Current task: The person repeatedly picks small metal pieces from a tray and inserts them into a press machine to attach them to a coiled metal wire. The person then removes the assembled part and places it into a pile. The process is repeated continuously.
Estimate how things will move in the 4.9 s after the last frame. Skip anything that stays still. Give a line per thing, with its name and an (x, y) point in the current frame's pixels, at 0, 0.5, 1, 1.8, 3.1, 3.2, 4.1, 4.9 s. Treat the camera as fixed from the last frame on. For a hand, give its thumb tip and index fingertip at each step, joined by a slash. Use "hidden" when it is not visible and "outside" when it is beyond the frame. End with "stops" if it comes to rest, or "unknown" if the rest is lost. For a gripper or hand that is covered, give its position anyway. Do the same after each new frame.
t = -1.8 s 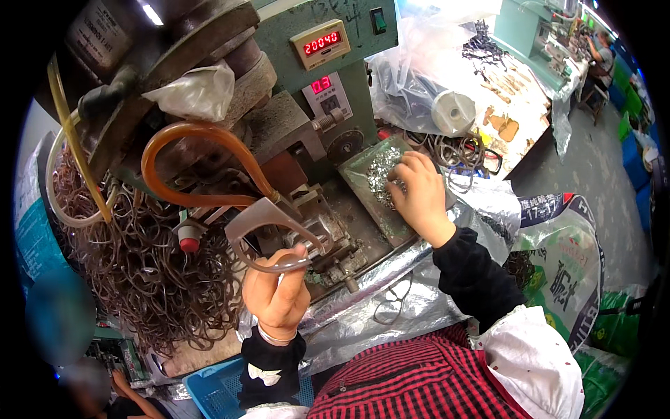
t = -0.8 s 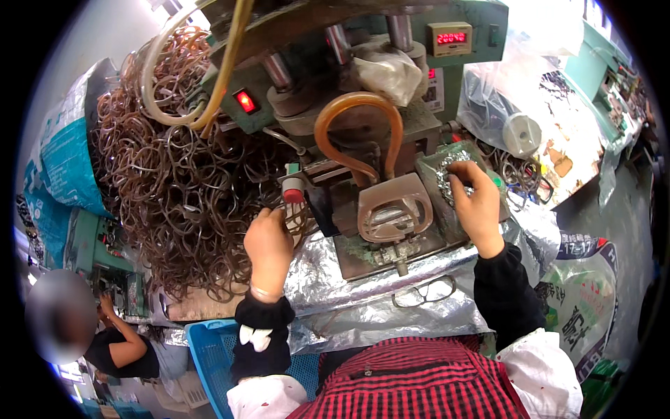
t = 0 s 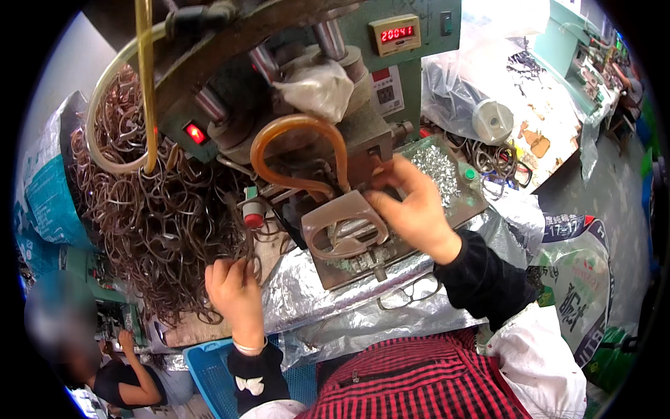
brown plastic eyeglass frame: (247, 251) (209, 245) (279, 234) (343, 244) (341, 216) (354, 214) (359, 227) hidden
brown plastic eyeglass frame: hidden hidden hidden hidden hidden hidden (271, 244) (205, 218)
small silver metal piece: hidden hidden hidden hidden (409, 159) (409, 158) (420, 203) hidden
left hand: (248, 266)/(243, 262) (205, 250)/(200, 255) (256, 249)/(223, 254) (298, 291)/(331, 274) (345, 249)/(352, 234) (344, 264)/(343, 247) (253, 244)/(251, 235) (240, 244)/(230, 225)
right hand: (371, 195)/(372, 169) (349, 210)/(352, 170) (351, 208)/(357, 174) (380, 284)/(403, 273) (416, 177)/(413, 172) (421, 169)/(417, 164) (434, 209)/(428, 200) (363, 230)/(360, 179)

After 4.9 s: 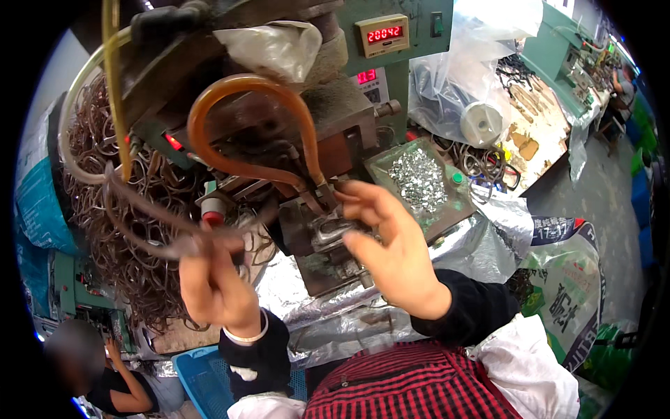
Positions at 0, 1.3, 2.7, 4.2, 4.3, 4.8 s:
brown plastic eyeglass frame: (188, 225) (364, 223) (364, 223) hidden hidden hidden
brown plastic eyeglass frame: hidden hidden (183, 259) (382, 211) stops
left hand: (223, 254)/(212, 235) (207, 291)/(198, 279) (200, 265)/(183, 242) (128, 269)/(118, 259) (120, 217)/(113, 210) (216, 275)/(193, 262)
right hand: (348, 238)/(344, 186) (439, 190)/(439, 182) (346, 205)/(347, 172) (429, 188)/(429, 181) (414, 183)/(413, 172) (445, 219)/(441, 209)

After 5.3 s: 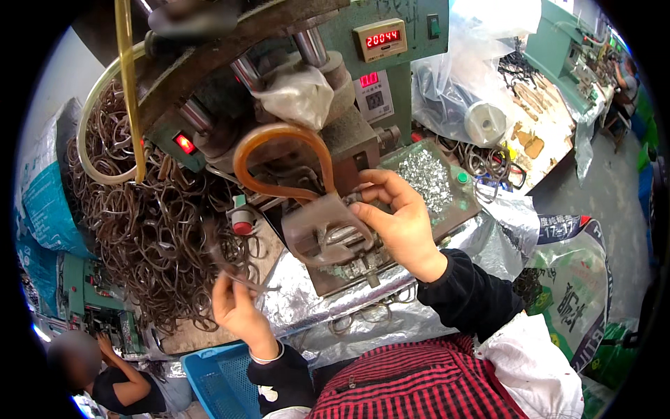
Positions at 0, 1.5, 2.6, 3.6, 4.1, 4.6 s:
brown plastic eyeglass frame: (236, 262) (360, 216) (328, 247) hidden hidden hidden
brown plastic eyeglass frame: hidden hidden (228, 252) (309, 235) (321, 235) (388, 218)
left hand: (236, 279)/(225, 268) (334, 256)/(350, 242) (225, 265)/(219, 252) (322, 259)/(331, 246) (325, 252)/(336, 252) (161, 269)/(152, 262)
right hand: (354, 209)/(356, 179) (433, 169)/(434, 166) (412, 223)/(407, 214) (414, 197)/(416, 180) (430, 173)/(428, 167) (442, 186)/(442, 178)

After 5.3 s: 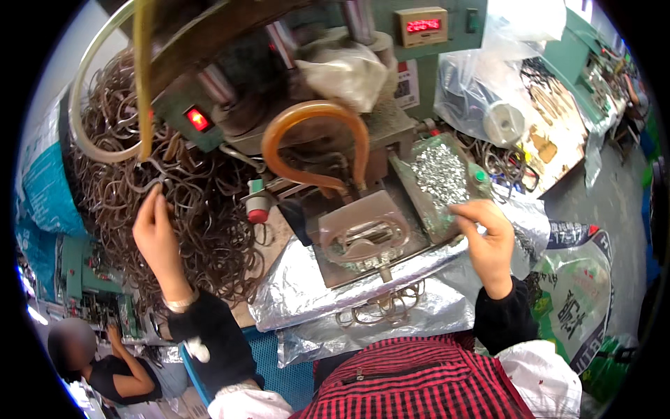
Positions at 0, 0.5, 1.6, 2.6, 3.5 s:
brown plastic eyeglass frame: (157, 180) (197, 243) (331, 218) (402, 223) (402, 223)
brown plastic eyeglass frame: hidden hidden hidden (183, 207) (207, 189)
left hand: (161, 198)/(158, 186) (225, 249)/(207, 230) (339, 245)/(357, 244) (175, 211)/(173, 213) (229, 226)/(211, 204)
right hand: (460, 219)/(457, 210) (372, 195)/(376, 155) (431, 169)/(433, 163) (495, 211)/(497, 206) (363, 213)/(365, 171)

